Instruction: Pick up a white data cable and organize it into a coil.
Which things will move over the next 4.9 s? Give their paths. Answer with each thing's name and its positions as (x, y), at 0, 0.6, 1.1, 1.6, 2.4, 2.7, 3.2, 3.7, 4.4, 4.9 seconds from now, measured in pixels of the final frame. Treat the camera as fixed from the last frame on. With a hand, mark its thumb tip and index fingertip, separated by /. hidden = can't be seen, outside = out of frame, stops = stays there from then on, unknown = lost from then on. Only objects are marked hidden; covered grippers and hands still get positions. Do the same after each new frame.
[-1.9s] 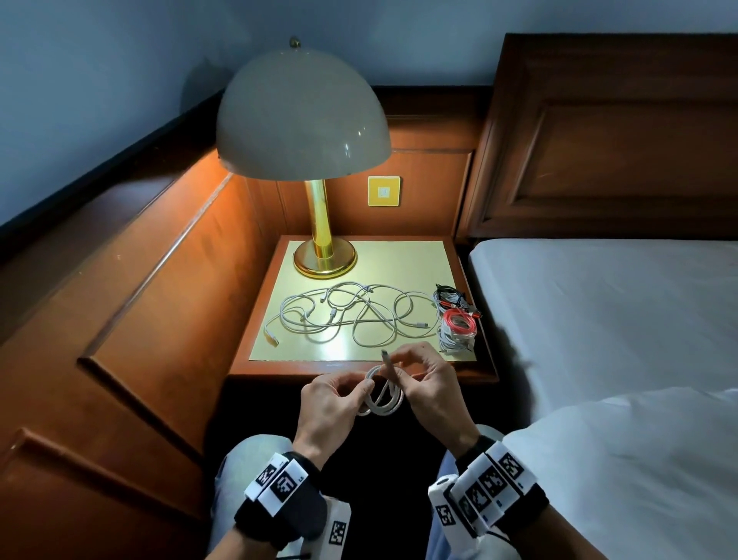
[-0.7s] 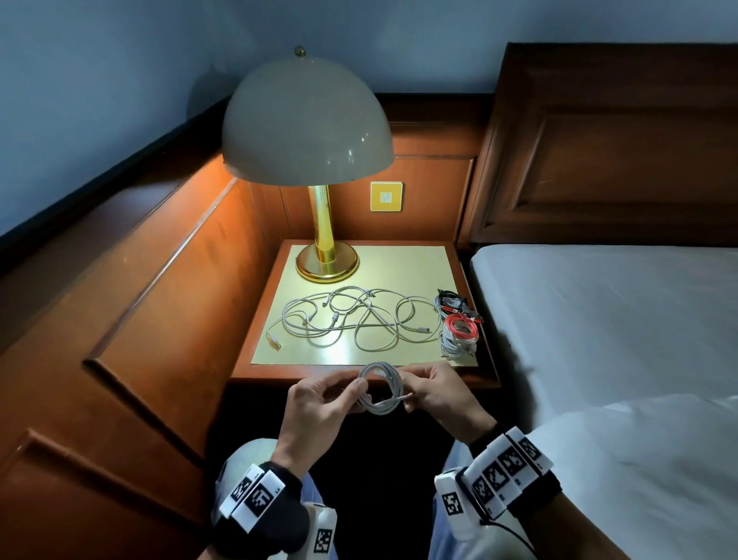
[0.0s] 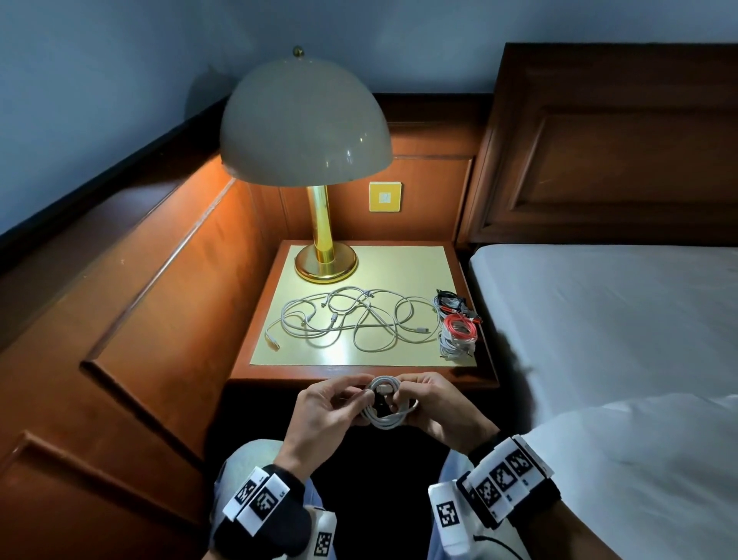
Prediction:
white data cable: (386, 402) (382, 394) (392, 399) (388, 397) (387, 390) (396, 387) (410, 362) (418, 352) (416, 348) (412, 342)
left hand: (371, 396)/(374, 383) (366, 390)/(370, 376) (373, 395)/(381, 378) (368, 392)/(375, 378) (368, 384)/(377, 373) (389, 412)/(391, 373) (403, 380)/(398, 350) (410, 366)/(405, 343) (411, 361)/(401, 341) (384, 345)/(387, 324)
right hand: (395, 401)/(379, 400) (389, 381)/(383, 373) (399, 390)/(382, 380) (396, 387)/(391, 379) (393, 417)/(393, 367) (405, 413)/(402, 368) (419, 383)/(419, 351) (425, 368)/(424, 346) (418, 365)/(421, 345) (417, 347)/(415, 332)

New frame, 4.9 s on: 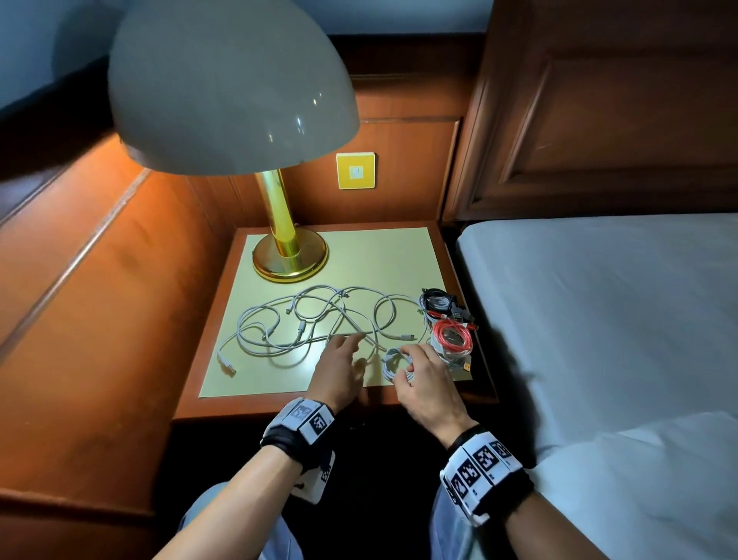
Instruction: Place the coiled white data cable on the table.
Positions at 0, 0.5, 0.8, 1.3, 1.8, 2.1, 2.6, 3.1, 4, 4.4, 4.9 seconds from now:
white data cable: (360, 333) (369, 330) (364, 331) (352, 331) (346, 346) (344, 339) (329, 364) (342, 460) (341, 428) (355, 427) (345, 400)
left hand: (362, 360)/(364, 334) (363, 335)/(357, 334) (345, 330)/(340, 327) (325, 326)/(323, 326) (327, 348)/(327, 343) (316, 358)/(320, 354) (286, 383)/(285, 382) (298, 397)/(296, 386) (286, 387)/(283, 383) (266, 393)/(255, 379) (275, 424)/(275, 422)
right hand: (401, 367)/(398, 347) (390, 343)/(386, 330) (390, 333)/(384, 321) (381, 330)/(379, 320) (381, 324)/(375, 322) (379, 290)/(363, 278) (350, 334)/(360, 304) (361, 390)/(347, 398) (325, 370)/(325, 380) (336, 387)/(337, 399) (354, 442)/(351, 455)

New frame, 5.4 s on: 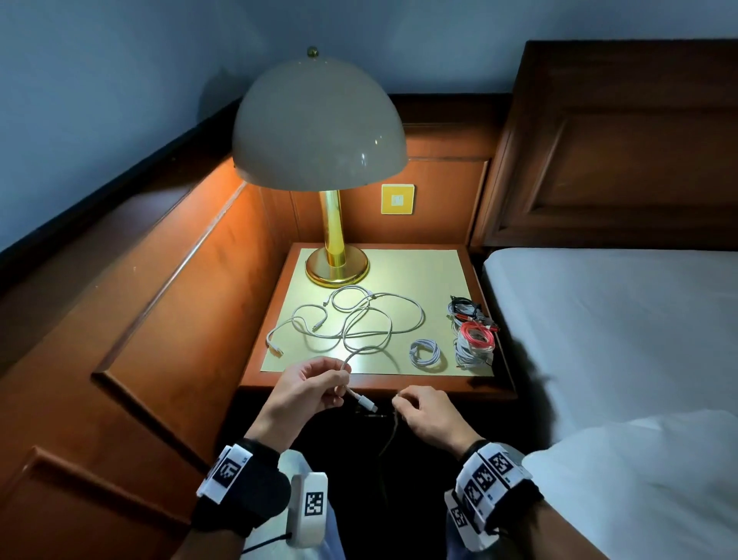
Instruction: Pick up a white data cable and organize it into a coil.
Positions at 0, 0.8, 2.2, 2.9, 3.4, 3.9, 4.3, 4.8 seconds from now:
white data cable: (367, 387) (380, 402) (388, 388) (388, 399) (397, 366) (398, 372) (398, 407) (394, 416)
left hand: (350, 378)/(351, 374) (375, 376)/(378, 357) (386, 388)/(386, 383) (381, 377)/(388, 379) (401, 401)/(407, 407) (394, 395)/(397, 395) (378, 387)/(386, 383) (378, 387)/(386, 385)
right hand: (394, 397)/(394, 407) (383, 382)/(367, 385) (393, 375)/(393, 391) (387, 385)/(369, 397) (397, 352)/(381, 350) (397, 374)/(390, 378) (394, 382)/(384, 404) (388, 395)/(369, 407)

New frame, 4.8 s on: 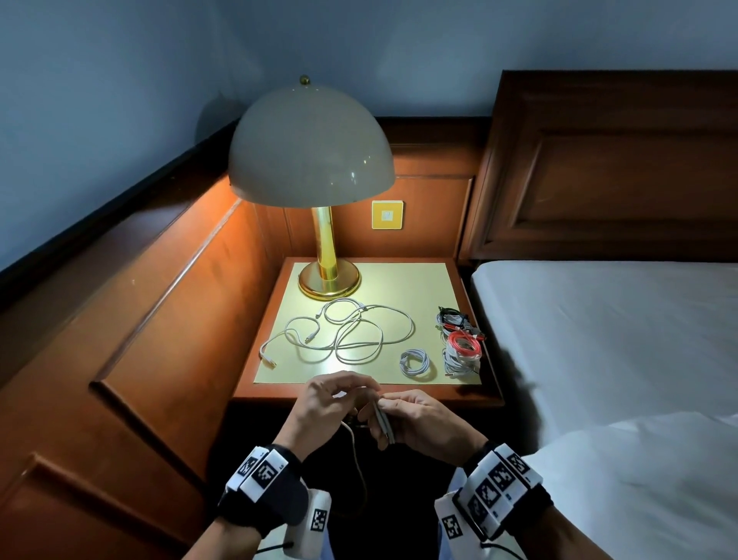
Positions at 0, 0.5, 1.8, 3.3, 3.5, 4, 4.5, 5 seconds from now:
white data cable: (383, 420) (378, 407) (387, 411) (394, 411) (394, 417) (386, 405) (388, 403) (370, 377)
left hand: (368, 393)/(375, 391) (370, 380)/(379, 385) (372, 384)/(377, 379) (372, 393)/(375, 388) (370, 395)/(383, 384) (361, 390)/(372, 374) (370, 388)/(373, 374) (352, 366)/(350, 354)
right hand: (377, 400)/(358, 413) (374, 391)/(355, 404) (379, 386)/(373, 413) (379, 392)/(375, 414) (381, 396)/(376, 417) (379, 374)/(375, 392) (391, 369)/(388, 375) (388, 438)/(382, 428)

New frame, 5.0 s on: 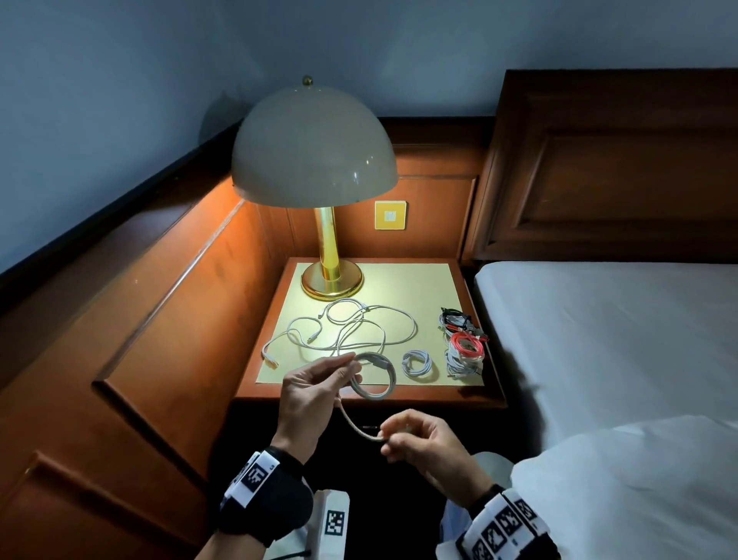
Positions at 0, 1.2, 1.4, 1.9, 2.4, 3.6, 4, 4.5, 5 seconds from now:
white data cable: (371, 379) (373, 407) (381, 413) (385, 409) (382, 398) (388, 406) (388, 408) (381, 415) (380, 412)
left hand: (353, 367)/(352, 355) (363, 388)/(362, 382) (371, 395)/(370, 389) (367, 396)/(368, 390) (364, 385)/(366, 377) (369, 394)/(372, 383) (380, 399)/(380, 381) (376, 384)/(377, 377) (374, 382)/(374, 375)
right hand: (389, 440)/(384, 430) (384, 401)/(389, 397) (386, 390)/(390, 386) (422, 371)/(428, 372) (406, 385)/(397, 384) (397, 394)/(394, 380) (397, 394)/(393, 380) (392, 397)/(388, 391) (397, 399)/(393, 381)

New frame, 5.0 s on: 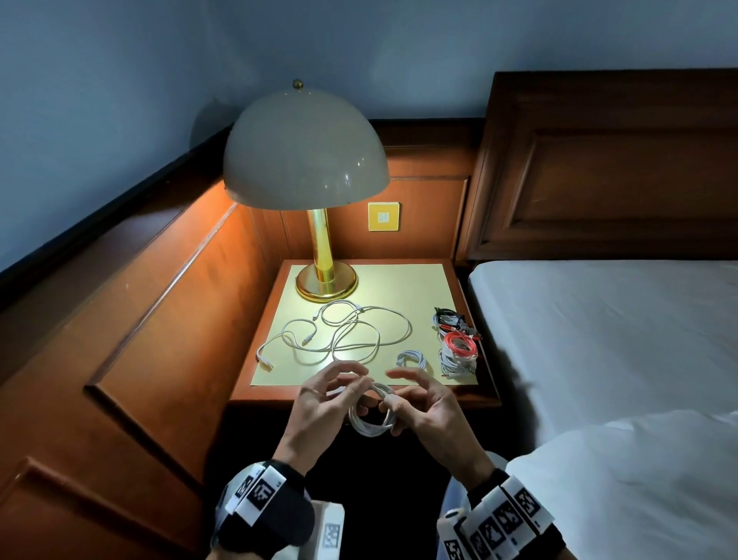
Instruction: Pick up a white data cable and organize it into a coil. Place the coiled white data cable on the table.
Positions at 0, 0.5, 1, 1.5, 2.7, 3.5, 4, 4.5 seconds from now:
white data cable: (371, 411) (381, 406) (390, 412) (406, 368) (412, 358) stops
left hand: (366, 382)/(366, 374) (374, 408)/(374, 377) (384, 435)/(380, 391) (402, 387)/(393, 356) (411, 376)/(395, 346) (359, 383)/(347, 354) (323, 366)/(314, 343) (315, 354)/(317, 353)
right hand: (389, 398)/(385, 380) (397, 404)/(392, 377) (396, 436)/(393, 388) (414, 384)/(416, 354) (415, 368)/(426, 344) (379, 373)/(392, 344) (351, 361)/(356, 342) (360, 364)/(360, 364)

